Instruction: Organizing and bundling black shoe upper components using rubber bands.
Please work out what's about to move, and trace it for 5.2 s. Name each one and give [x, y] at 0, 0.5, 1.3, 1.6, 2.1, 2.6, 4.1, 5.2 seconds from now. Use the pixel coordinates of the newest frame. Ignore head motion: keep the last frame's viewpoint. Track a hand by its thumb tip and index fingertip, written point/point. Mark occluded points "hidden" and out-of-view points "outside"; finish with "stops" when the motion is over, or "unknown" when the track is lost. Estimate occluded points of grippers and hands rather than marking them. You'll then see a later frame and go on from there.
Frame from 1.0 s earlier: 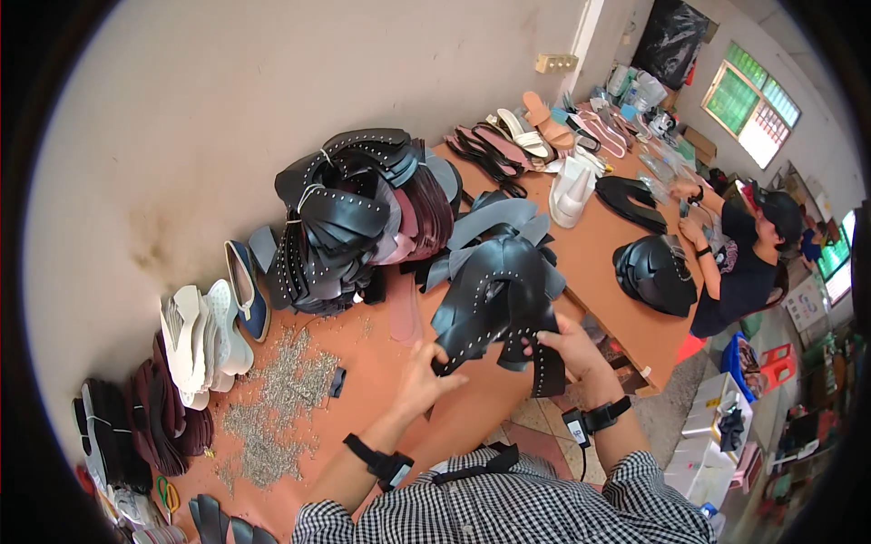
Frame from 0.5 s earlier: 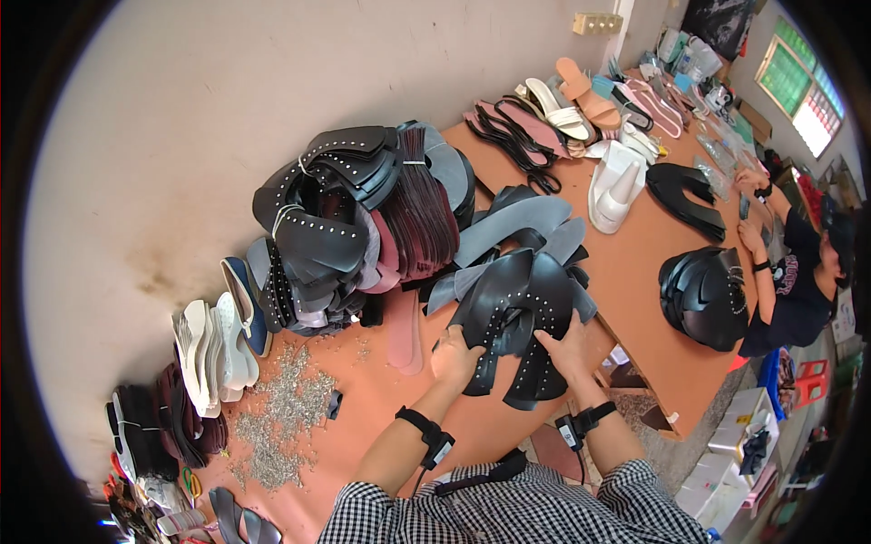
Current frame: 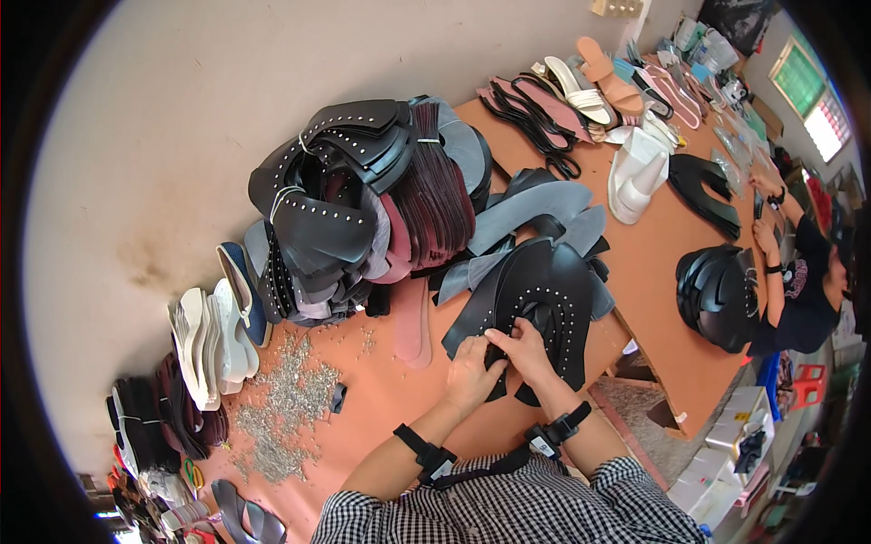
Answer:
stack of black studded shoe uppers: [531, 306] [523, 312] [521, 315] [521, 316] [525, 309] [532, 310] [545, 319] [538, 339]
left hand: [499, 358]/[489, 337] [488, 347]/[490, 340] [492, 352]/[495, 347] [487, 351]/[489, 344] [510, 363]/[505, 346] [480, 334]/[460, 309] [506, 339]/[500, 336] [544, 395]/[511, 342]
right hand: [493, 333]/[507, 322] [515, 335]/[505, 325] [511, 339]/[504, 331] [513, 339]/[508, 333] [511, 339]/[513, 329] [528, 345]/[536, 335] [565, 350]/[565, 332] [480, 400]/[491, 368]

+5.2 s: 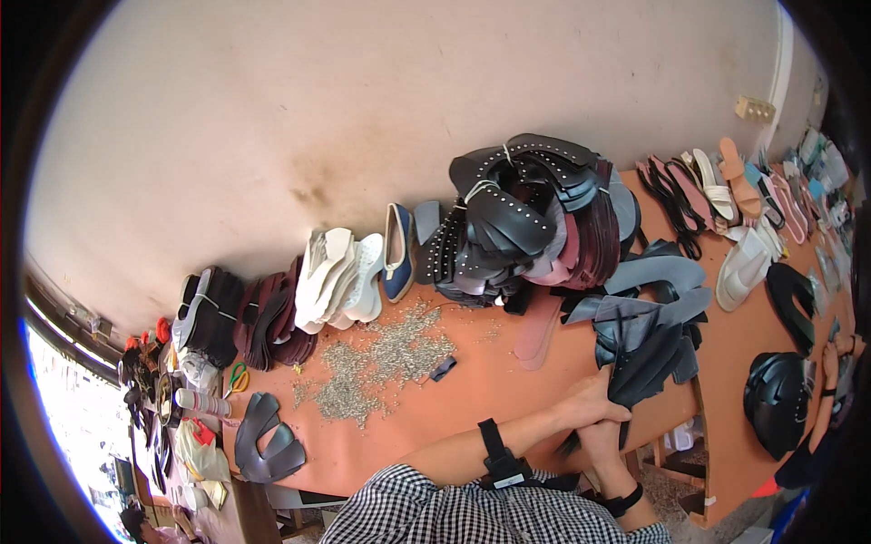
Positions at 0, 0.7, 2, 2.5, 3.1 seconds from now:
stack of black studded shoe uppers: [637, 374] [549, 389] [382, 255] [373, 258] [373, 258]
left hand: [629, 416]/[615, 370] [505, 382]/[524, 354] [345, 253]/[333, 237] [354, 354]/[346, 335] [365, 468]/[364, 459]
right hand: [577, 404]/[594, 383] [511, 450]/[530, 377] [579, 428]/[589, 423] [583, 422]/[589, 421] [583, 448]/[585, 447]

